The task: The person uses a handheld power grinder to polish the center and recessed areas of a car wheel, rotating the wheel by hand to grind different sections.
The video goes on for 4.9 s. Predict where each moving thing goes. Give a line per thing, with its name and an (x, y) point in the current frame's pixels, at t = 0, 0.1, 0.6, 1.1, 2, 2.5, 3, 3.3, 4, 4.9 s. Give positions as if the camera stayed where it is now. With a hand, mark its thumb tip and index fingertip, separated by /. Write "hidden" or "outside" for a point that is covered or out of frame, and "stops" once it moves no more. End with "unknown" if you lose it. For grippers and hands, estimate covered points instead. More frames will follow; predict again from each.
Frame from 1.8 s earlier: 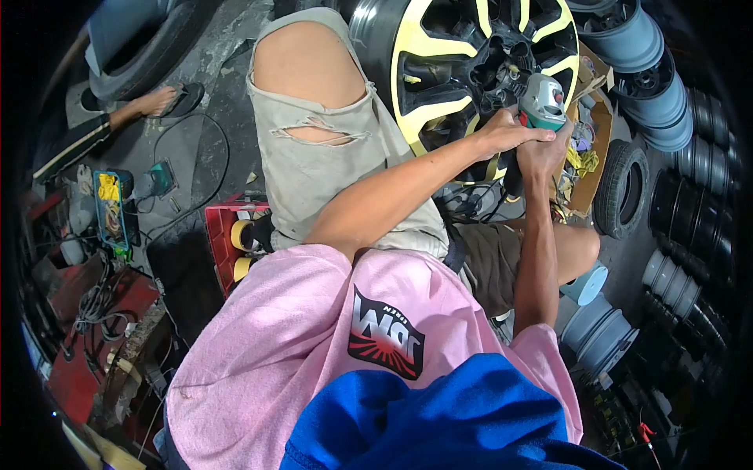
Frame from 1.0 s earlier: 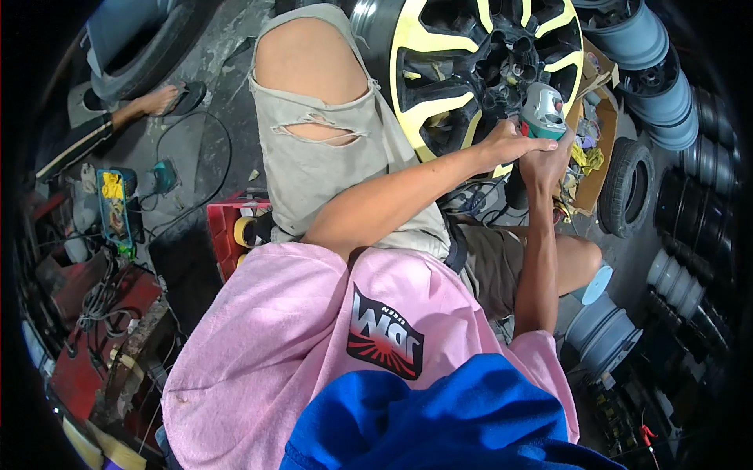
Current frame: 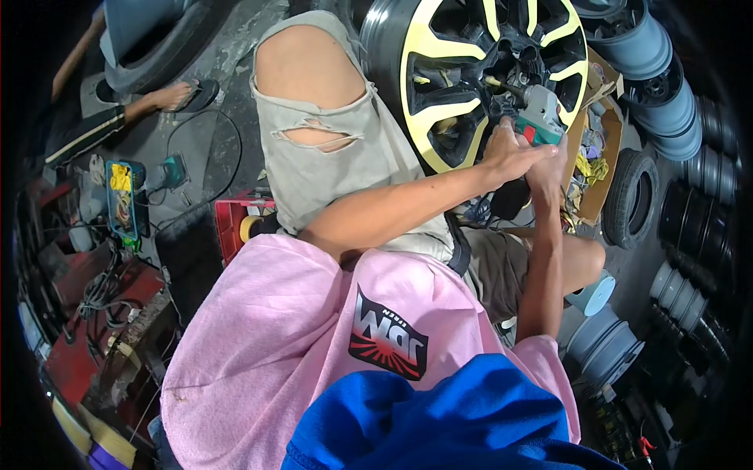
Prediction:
green and silver angle grinder: (537, 127) (538, 123) (550, 113) (554, 141) (566, 153) (551, 147) (528, 117) (523, 109) (528, 116) (531, 119)
left hand: (551, 152)/(514, 126) (552, 149)/(512, 120) (559, 142)/(529, 112) (568, 163)/(545, 139) (580, 178)/(555, 147) (575, 177)/(560, 142) (548, 134)/(543, 118) (543, 126)/(539, 115) (550, 136)/(543, 123) (550, 142)/(542, 126)
right hand: (517, 135)/(543, 128) (514, 130)/(542, 122) (522, 115)/(562, 114) (541, 143)/(555, 134) (547, 155)/(567, 145) (530, 158)/(565, 139) (511, 131)/(549, 107) (508, 123)/(545, 104) (508, 129)/(548, 111) (511, 131)/(550, 114)

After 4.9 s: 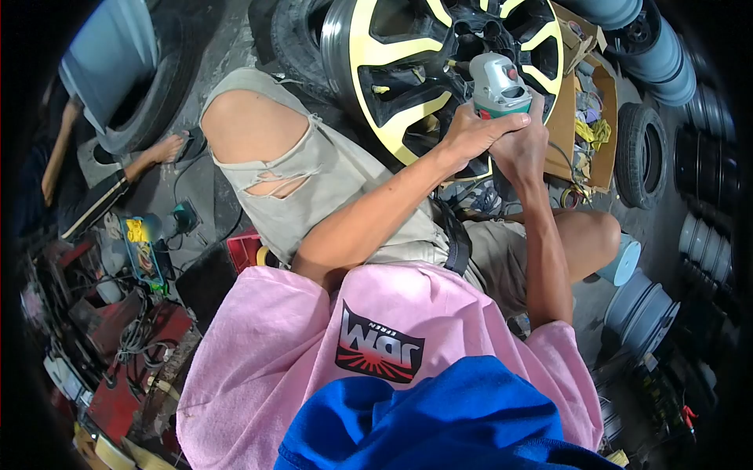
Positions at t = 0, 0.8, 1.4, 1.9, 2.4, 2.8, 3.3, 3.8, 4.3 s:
green and silver angle grinder: (501, 100) (491, 96) (503, 103) (544, 107) (507, 61) (501, 55) (504, 63) (512, 70) (561, 90)
left hand: (525, 121)/(517, 104) (517, 115)/(512, 104) (530, 120)/(520, 108) (567, 139)/(554, 111) (530, 80)/(523, 70) (523, 70)/(514, 66) (527, 81)/(520, 71) (539, 89)/(527, 78) (581, 120)/(565, 97)
right hand: (483, 118)/(521, 89) (476, 113)/(516, 87) (489, 117)/(524, 96) (525, 119)/(557, 101) (490, 77)/(528, 60) (483, 76)/(522, 57) (487, 79)/(525, 59) (496, 85)/(530, 66) (539, 97)/(568, 87)

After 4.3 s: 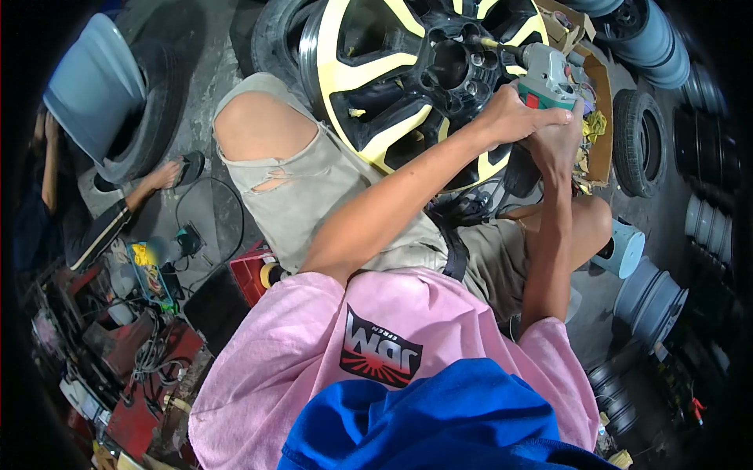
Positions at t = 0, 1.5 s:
green and silver angle grinder: (546, 92) (514, 59)
left hand: (568, 122)/(552, 98) (532, 77)/(523, 73)
right hand: (523, 102)/(554, 87) (495, 71)/(531, 55)

